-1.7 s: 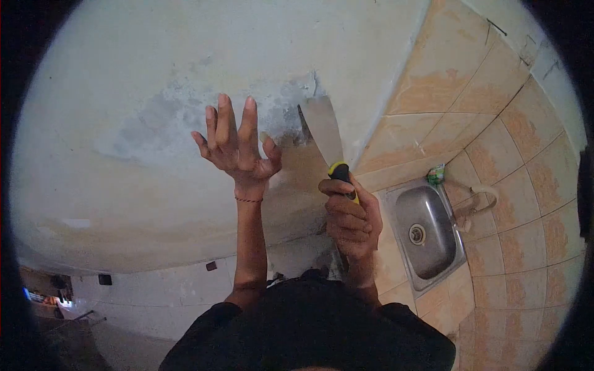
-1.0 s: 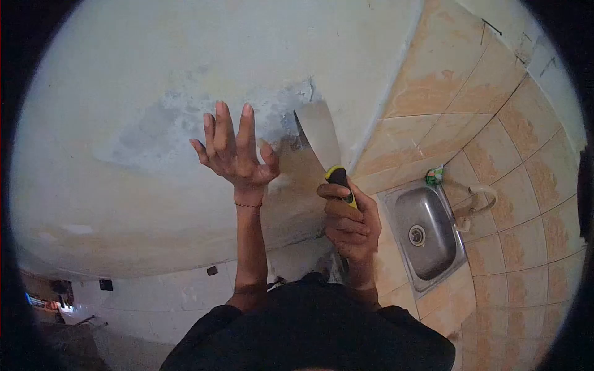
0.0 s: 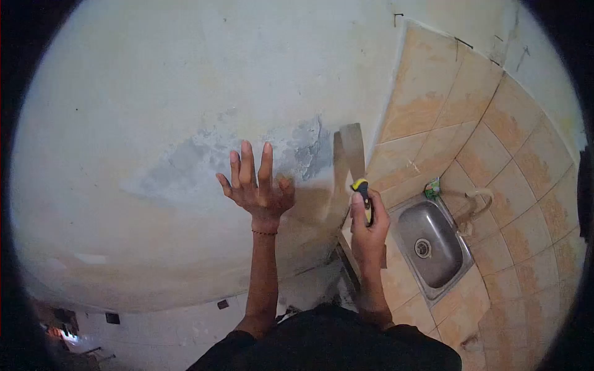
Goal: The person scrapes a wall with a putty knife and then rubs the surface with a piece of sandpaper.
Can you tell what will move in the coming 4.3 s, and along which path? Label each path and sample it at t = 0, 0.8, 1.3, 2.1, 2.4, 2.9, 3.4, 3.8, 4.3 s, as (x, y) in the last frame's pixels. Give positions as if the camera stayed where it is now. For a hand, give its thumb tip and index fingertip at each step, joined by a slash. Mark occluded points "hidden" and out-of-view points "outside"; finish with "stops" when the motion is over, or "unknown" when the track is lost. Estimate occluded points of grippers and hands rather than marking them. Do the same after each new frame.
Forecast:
putty knife with black and yellow handle: (357, 177) (346, 191) (350, 188) stops
right hand: (355, 197)/(356, 194) (350, 200)/(337, 204) (359, 191)/(354, 204) (366, 192)/(356, 168) (371, 190)/(357, 167) (373, 188)/(355, 166) (369, 192)/(356, 168) (375, 188)/(357, 165) (370, 191)/(357, 166)

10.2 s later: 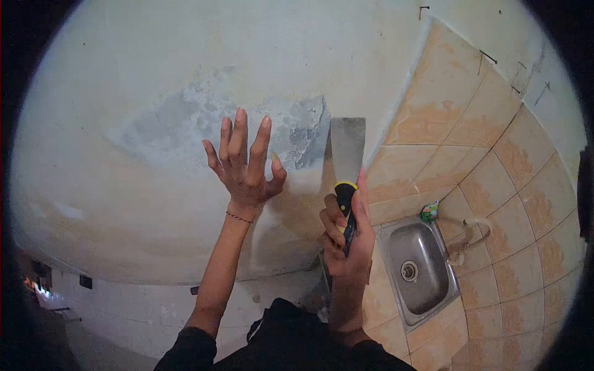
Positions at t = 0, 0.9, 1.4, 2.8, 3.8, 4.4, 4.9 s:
putty knife with black and yellow handle: (346, 182) (345, 180) (342, 183) (330, 184) stops
right hand: (365, 193)/(356, 167) (363, 190)/(354, 165) (360, 194)/(352, 168) (346, 198)/(337, 171) (349, 195)/(337, 176) (351, 192)/(332, 165) (350, 194)/(332, 166)

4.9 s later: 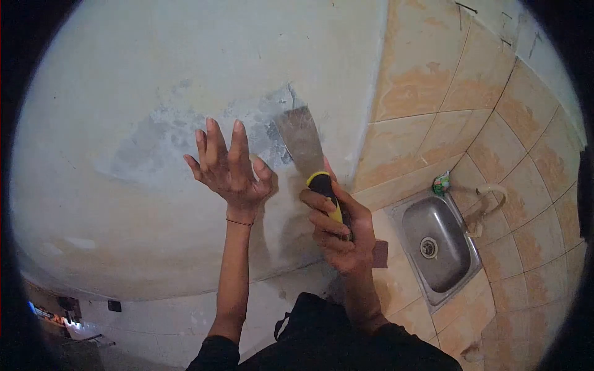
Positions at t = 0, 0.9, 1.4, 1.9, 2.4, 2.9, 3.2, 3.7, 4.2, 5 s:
putty knife with black and yellow handle: (316, 172) (316, 175) (319, 167) (344, 181) (316, 172) (316, 169) (316, 170) stops
right hand: (340, 183)/(317, 156) (339, 186)/(316, 159) (341, 178)/(319, 156) (343, 200)/(345, 170) (316, 192)/(309, 163) (317, 188)/(309, 160) (318, 189)/(311, 161) (316, 190)/(309, 162) (318, 187)/(311, 162) (315, 192)/(309, 167)

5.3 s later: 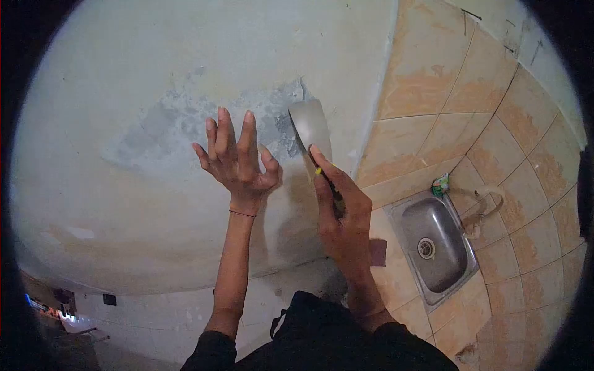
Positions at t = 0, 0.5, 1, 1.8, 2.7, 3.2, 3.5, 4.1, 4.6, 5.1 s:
right hand: (321, 178)/(316, 154) (324, 177)/(321, 153) (334, 197)/(326, 159) (345, 173)/(334, 177) (347, 174)/(347, 182) (350, 174)/(347, 189) (350, 174)/(346, 188) (347, 173)/(335, 173) (319, 193)/(322, 163) (323, 191)/(322, 162)

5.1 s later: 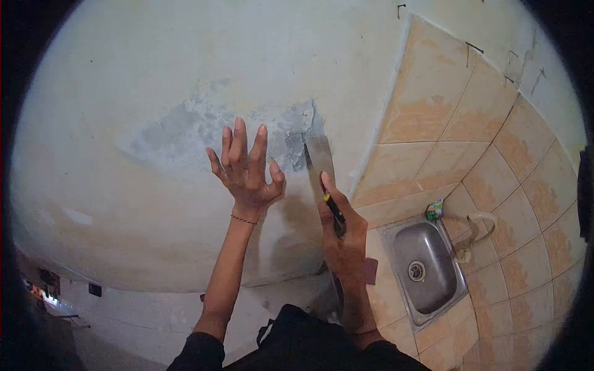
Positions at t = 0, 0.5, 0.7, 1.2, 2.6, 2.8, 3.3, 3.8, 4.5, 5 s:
right hand: (323, 205)/(325, 179) (345, 202)/(335, 209) (345, 198)/(337, 208) (349, 197)/(344, 210) (350, 198)/(341, 200) (348, 195)/(342, 205) (348, 202)/(332, 188) (351, 200)/(335, 174) (356, 198)/(339, 173) (357, 198)/(338, 175)

